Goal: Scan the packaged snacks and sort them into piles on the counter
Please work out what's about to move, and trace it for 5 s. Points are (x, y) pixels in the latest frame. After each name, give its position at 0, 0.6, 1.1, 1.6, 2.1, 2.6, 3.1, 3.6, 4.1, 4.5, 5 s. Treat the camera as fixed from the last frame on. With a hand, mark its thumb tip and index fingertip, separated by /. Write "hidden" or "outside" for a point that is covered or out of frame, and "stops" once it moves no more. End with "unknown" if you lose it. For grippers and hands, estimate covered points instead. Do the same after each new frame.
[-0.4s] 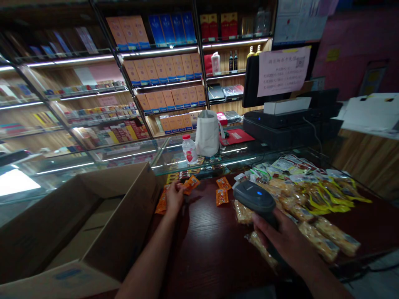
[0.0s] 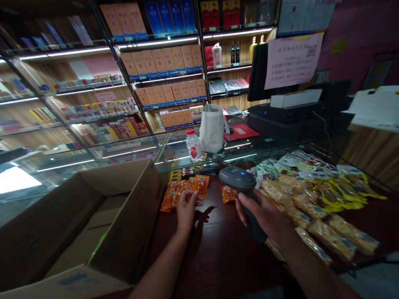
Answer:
handheld barcode scanner: (241, 187) (234, 196) (234, 198) (257, 189) (270, 188) (279, 189) (279, 191) (268, 192) (246, 194) (239, 197) (239, 198)
small orange snack packet: (201, 185) (202, 186) (202, 187) (213, 192) (224, 193) (219, 183) stops
small orange snack packet: (193, 183) (193, 183) (193, 183) (193, 183) (193, 183) (193, 183) (201, 185) (207, 197) (203, 188) (208, 187) (208, 187)
left hand: (198, 191)/(194, 194) (203, 194)/(197, 197) (203, 194)/(198, 197) (214, 199)/(207, 202) (222, 200)/(217, 199) (214, 185)/(211, 187) (198, 189)/(195, 183) (200, 193)/(196, 198) (205, 195)/(198, 196) (208, 195)/(202, 198) (208, 195)/(203, 199)
right hand: (237, 193)/(238, 202) (232, 204)/(234, 216) (233, 206)/(235, 218) (253, 193)/(253, 206) (267, 193)/(265, 206) (276, 196)/(272, 210) (278, 199)/(275, 215) (268, 203)/(262, 213) (243, 200)/(243, 212) (236, 205)/(238, 217) (238, 204)/(237, 216)

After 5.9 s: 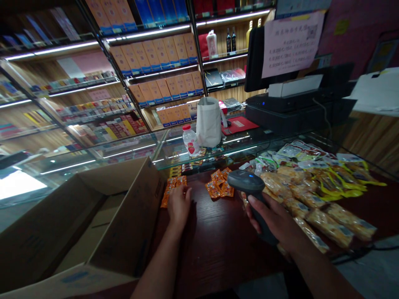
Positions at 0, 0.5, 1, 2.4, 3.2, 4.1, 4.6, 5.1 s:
small orange snack packet: (165, 201) (171, 195) (177, 189) (210, 190) (205, 185) (213, 188) stops
left hand: (191, 190)/(188, 190) (179, 195)/(171, 189) (171, 187)/(173, 185) (211, 196)/(213, 189) (209, 193)/(203, 196) (215, 194)/(211, 194) (187, 194)/(187, 189) (188, 200)/(190, 195)

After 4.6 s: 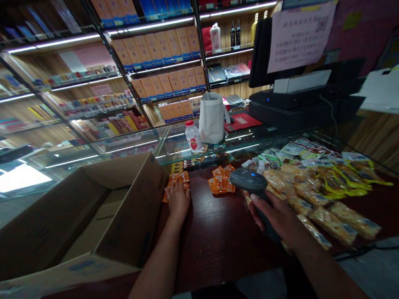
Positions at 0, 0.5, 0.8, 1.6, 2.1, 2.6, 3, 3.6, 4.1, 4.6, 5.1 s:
handheld barcode scanner: (252, 188) (253, 187) (251, 187) (250, 188) (249, 189) (251, 188) (247, 190) (246, 190) (247, 191) (263, 184) (275, 182)
small orange snack packet: hidden hidden hidden (198, 199) (203, 189) (208, 183) (208, 181) (207, 180) (207, 180) (206, 180) (218, 186)
left hand: (189, 189)/(189, 184) (190, 195)/(192, 190) (193, 192)/(191, 190) (200, 201)/(194, 197) (207, 194)/(201, 186) (209, 189)/(203, 189) (207, 188)/(202, 189) (205, 188)/(201, 189) (205, 188)/(201, 189) (208, 187)/(202, 189) (220, 177)/(217, 180)
right hand: (250, 194)/(251, 208) (251, 193)/(252, 206) (250, 195)/(249, 205) (248, 195)/(250, 209) (248, 196)/(249, 209) (249, 195)/(250, 208) (245, 197)/(247, 208) (244, 196)/(248, 210) (246, 196)/(250, 212) (259, 189)/(261, 204) (275, 189)/(273, 202)

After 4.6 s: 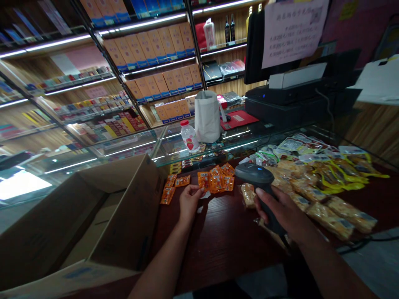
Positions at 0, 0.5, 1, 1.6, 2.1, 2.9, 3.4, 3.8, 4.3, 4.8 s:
handheld barcode scanner: (257, 183) (270, 181) (278, 185) (272, 188) (252, 191) (246, 196) (245, 196) (250, 194) (263, 189) (274, 189)
small orange snack packet: (203, 180) (216, 186) (214, 187) (214, 187) (214, 187) hidden hidden hidden hidden hidden
small orange snack packet: (182, 181) (182, 181) (184, 182) (195, 192) (197, 186) (201, 182) (204, 182) (202, 181) (207, 175) (211, 177)
small orange snack packet: (167, 196) (167, 196) (167, 196) (167, 196) (167, 196) (167, 196) (167, 196) (167, 196) (167, 196) (176, 201)
left hand: (205, 188)/(199, 190) (217, 177)/(214, 180) (191, 187)/(188, 182) (199, 193)/(188, 193) (202, 188)/(197, 185) (203, 187)/(199, 191) (203, 187)/(201, 191) (202, 187)/(199, 190) (202, 181)/(201, 181) (179, 193)/(176, 189)
right hand: (254, 188)/(256, 203) (269, 189)/(268, 201) (276, 192)/(275, 209) (269, 196)/(270, 213) (250, 197)/(254, 214) (243, 203)/(247, 220) (244, 204)/(247, 218) (248, 200)/(250, 217) (261, 196)/(262, 213) (271, 199)/(273, 216)

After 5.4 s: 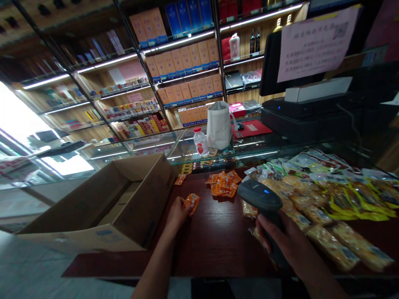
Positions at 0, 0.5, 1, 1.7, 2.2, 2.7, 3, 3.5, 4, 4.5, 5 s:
handheld barcode scanner: (262, 204) (263, 205) (258, 208) (263, 209) (282, 201) (286, 205) (281, 208) (269, 208) (267, 207) (258, 211) (264, 209)
small orange snack packet: (191, 203) (206, 195) (214, 191) (218, 192) (213, 184) (215, 184) (215, 184) hidden hidden hidden hidden
small orange snack packet: (180, 179) (180, 179) (180, 179) (180, 179) (180, 179) (183, 178) (185, 177) (195, 194) (203, 191) (215, 192) (217, 190)
left hand: (191, 205)/(185, 205) (207, 201)/(199, 200) (213, 198)/(207, 202) (218, 198)/(211, 202) (210, 192)/(209, 191) (192, 177)/(191, 179) (188, 182)/(188, 178) (193, 199)/(191, 194) (205, 196)/(201, 198) (217, 200)/(210, 203) (217, 199)/(210, 202)
right hand: (256, 213)/(258, 226) (256, 214)/(259, 230) (252, 217)/(255, 235) (259, 217)/(259, 234) (277, 209)/(274, 222) (280, 212)/(278, 229) (277, 218)/(274, 234) (263, 215)/(263, 231) (260, 215)/(262, 229) (253, 219)/(256, 234) (259, 216)/(259, 230)

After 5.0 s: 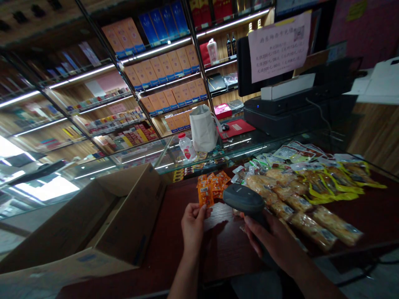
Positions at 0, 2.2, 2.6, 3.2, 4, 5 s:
handheld barcode scanner: (247, 208) hidden (270, 206) (275, 213) (267, 217) (265, 213)
green snack packet: hidden (120, 204) (106, 189) (165, 228) (170, 235) (244, 253)
green snack packet: hidden (106, 220) (81, 184) (157, 221) (161, 231) (161, 231)
left hand: (206, 204)/(201, 208) (125, 213)/(119, 214) (88, 193)/(86, 193) (155, 228)/(156, 228) (172, 243)/(162, 248) (250, 286)/(230, 251)

